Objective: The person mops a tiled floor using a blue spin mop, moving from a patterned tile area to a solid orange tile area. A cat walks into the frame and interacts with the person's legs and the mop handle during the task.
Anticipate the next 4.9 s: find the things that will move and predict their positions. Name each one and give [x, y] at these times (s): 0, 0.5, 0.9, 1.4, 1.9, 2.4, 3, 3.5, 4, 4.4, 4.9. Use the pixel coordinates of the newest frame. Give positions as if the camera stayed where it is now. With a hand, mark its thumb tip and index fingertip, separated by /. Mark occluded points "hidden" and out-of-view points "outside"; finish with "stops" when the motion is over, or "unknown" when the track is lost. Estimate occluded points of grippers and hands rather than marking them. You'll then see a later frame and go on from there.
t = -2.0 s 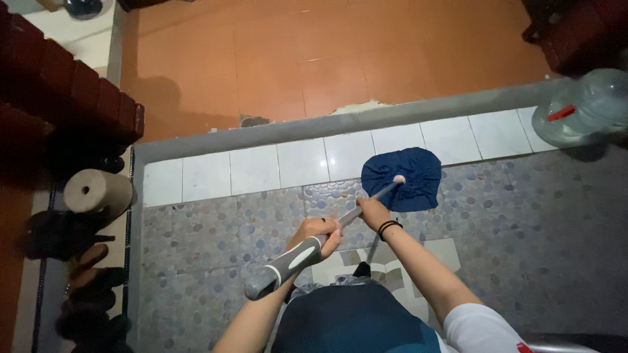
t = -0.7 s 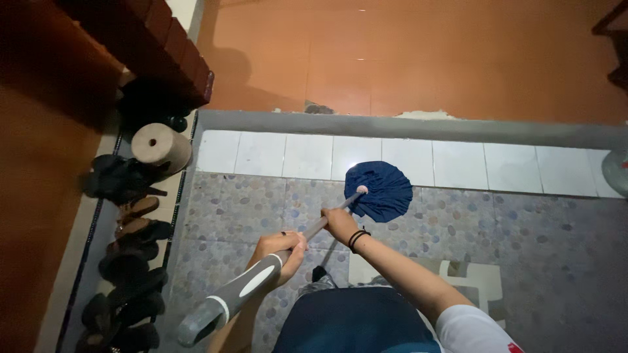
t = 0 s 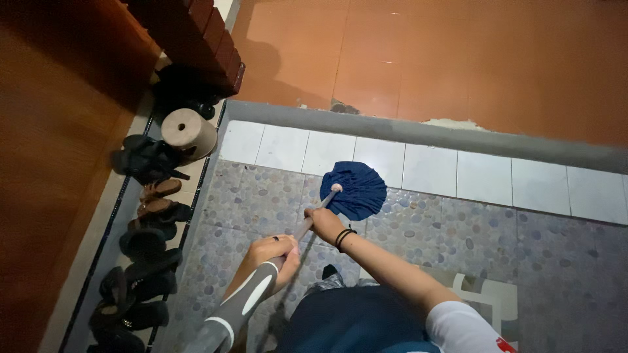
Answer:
blue mop with gray handle: [303, 227] [308, 229] [321, 228] [360, 223] [398, 224] [438, 235] [435, 254] [405, 250] [358, 246] [321, 247] [281, 248]
left hand: [295, 250]/[291, 255] [297, 248]/[300, 254] [309, 240]/[312, 252] [352, 228]/[353, 241] [400, 224]/[399, 237] [446, 240]/[442, 250] [444, 274]/[439, 279] [411, 276]/[409, 278] [352, 276]/[351, 280] [307, 277]/[306, 280] [257, 283]/[258, 285]
right hand: [308, 225]/[309, 219] [313, 226]/[315, 220] [326, 226]/[328, 220] [363, 224]/[365, 219] [397, 224]/[401, 222] [431, 236]/[434, 231] [432, 248]/[432, 241] [402, 242]/[403, 235] [362, 239]/[364, 233] [330, 237]/[332, 233] [295, 237]/[296, 232]

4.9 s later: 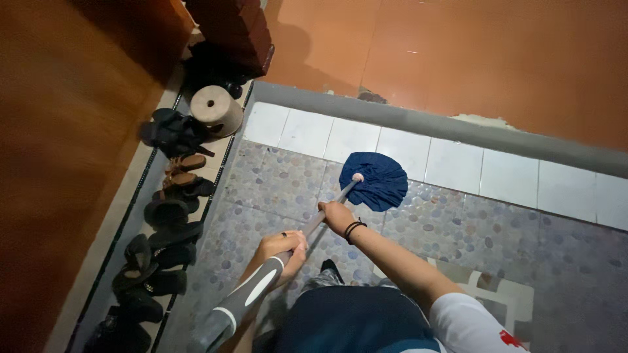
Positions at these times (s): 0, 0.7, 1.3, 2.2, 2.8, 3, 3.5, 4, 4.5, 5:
blue mop with gray handle: [314, 223] [298, 216] [314, 205] [382, 195] [422, 207] [424, 213] [408, 212] [368, 206] [327, 202] [286, 198]
left hand: [301, 248]/[301, 250] [285, 234]/[284, 240] [297, 209]/[300, 221] [374, 183]/[375, 197] [420, 204]/[417, 213] [425, 211]/[421, 219] [407, 218]/[405, 222] [361, 215]/[360, 218] [311, 214]/[309, 217] [264, 214]/[263, 216]
right hand: [322, 217]/[322, 212] [307, 211]/[310, 207] [322, 206]/[324, 200] [388, 200]/[391, 199] [422, 214]/[426, 210] [424, 217]/[428, 212] [408, 214]/[411, 208] [373, 207]/[375, 204] [337, 203]/[337, 198] [299, 198]/[300, 194]

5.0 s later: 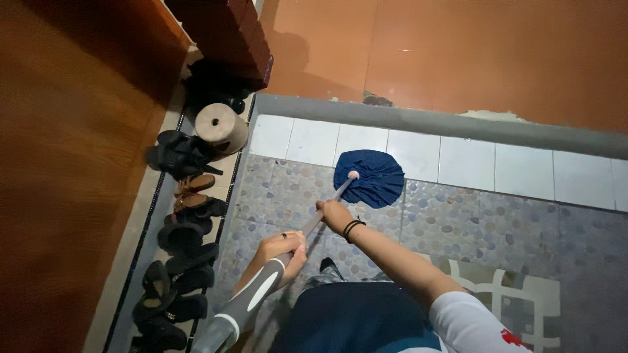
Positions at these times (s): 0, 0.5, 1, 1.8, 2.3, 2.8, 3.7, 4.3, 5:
blue mop with gray handle: [312, 223] [288, 224] [288, 216] [329, 208] [368, 206] [403, 211] [397, 218] [338, 221] [281, 229]
left hand: [302, 251]/[301, 253] [274, 247]/[272, 250] [271, 237]/[271, 241] [312, 215]/[315, 226] [358, 205]/[360, 217] [395, 211]/[394, 222] [394, 230]/[391, 235] [323, 238]/[324, 243] [252, 252]/[251, 258]
right hand: [320, 215]/[320, 211] [298, 214]/[296, 210] [299, 212]/[300, 207] [337, 206]/[340, 203] [374, 208]/[376, 204] [408, 212]/[410, 211] [397, 215]/[401, 211] [350, 217]/[350, 210] [300, 221]/[299, 215]

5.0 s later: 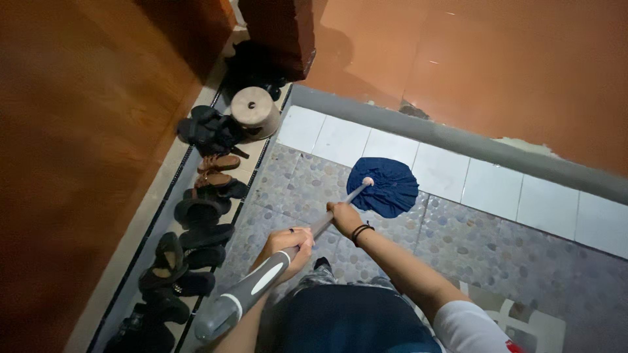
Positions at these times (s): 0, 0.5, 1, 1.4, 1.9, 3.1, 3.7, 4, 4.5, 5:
blue mop with gray handle: [322, 224] [291, 226] [293, 229] [309, 228] [340, 230] [335, 243] [281, 250] [261, 261] [240, 269] [241, 252]
left hand: [309, 242]/[307, 248] [276, 251]/[274, 255] [281, 251]/[284, 253] [298, 251]/[302, 253] [339, 251]/[339, 256] [334, 274]/[334, 277] [271, 286]/[271, 290] [242, 300]/[242, 301] [215, 308]/[220, 309] [211, 278]/[213, 288]
right hand: [330, 218]/[331, 212] [301, 220]/[302, 215] [302, 222]/[303, 216] [314, 222]/[316, 215] [342, 224]/[343, 219] [336, 233]/[337, 226] [293, 238]/[292, 232] [276, 247]/[274, 242] [257, 254]/[257, 248] [258, 245]/[259, 238]

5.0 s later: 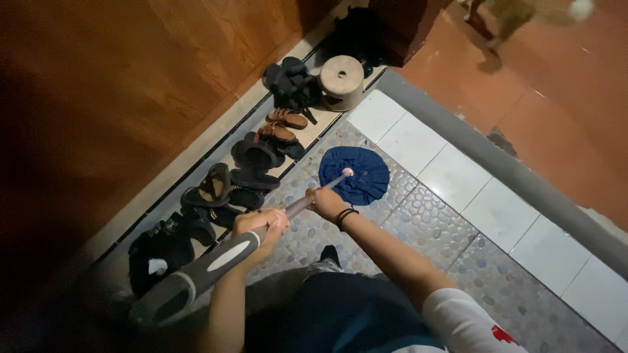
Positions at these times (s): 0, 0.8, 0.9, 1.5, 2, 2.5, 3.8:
blue mop with gray handle: [298, 206] [354, 156] [367, 154] [410, 174] [406, 200] [400, 203] [467, 271]
left hand: [281, 217]/[279, 227] [378, 185]/[381, 128] [355, 146]/[370, 112] [395, 185]/[395, 178] [397, 206]/[392, 200] [389, 205]/[386, 198] [435, 258]/[433, 253]
right hand: [307, 206]/[310, 200] [346, 171]/[348, 163] [352, 160]/[354, 156] [415, 166]/[411, 171] [432, 204]/[426, 218] [427, 212]/[422, 222] [534, 308]/[525, 322]

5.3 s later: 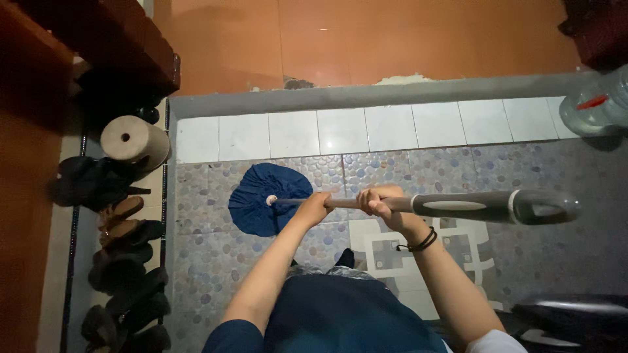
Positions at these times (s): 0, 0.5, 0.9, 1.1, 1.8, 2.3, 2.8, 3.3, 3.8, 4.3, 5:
blue mop with gray handle: [342, 203] [298, 205] [268, 210] [257, 213] [238, 220] [243, 225] [267, 217] [293, 212] [328, 207] [360, 201] [381, 207]
left hand: [334, 208]/[328, 204] [294, 209]/[294, 201] [268, 213]/[264, 210] [258, 216]/[256, 213] [237, 221]/[234, 219] [242, 221]/[240, 218] [270, 217]/[269, 216] [297, 211]/[292, 210] [331, 205]/[333, 203] [358, 200]/[355, 200] [364, 208]/[359, 206]
right hand: [370, 203]/[380, 211] [310, 207]/[323, 212] [274, 213]/[290, 219] [264, 218]/[277, 224] [245, 222]/[252, 232] [251, 225]/[253, 236] [273, 218]/[278, 227] [297, 217]/[295, 221] [333, 209]/[341, 215] [376, 204]/[379, 208] [420, 212]/[420, 219]

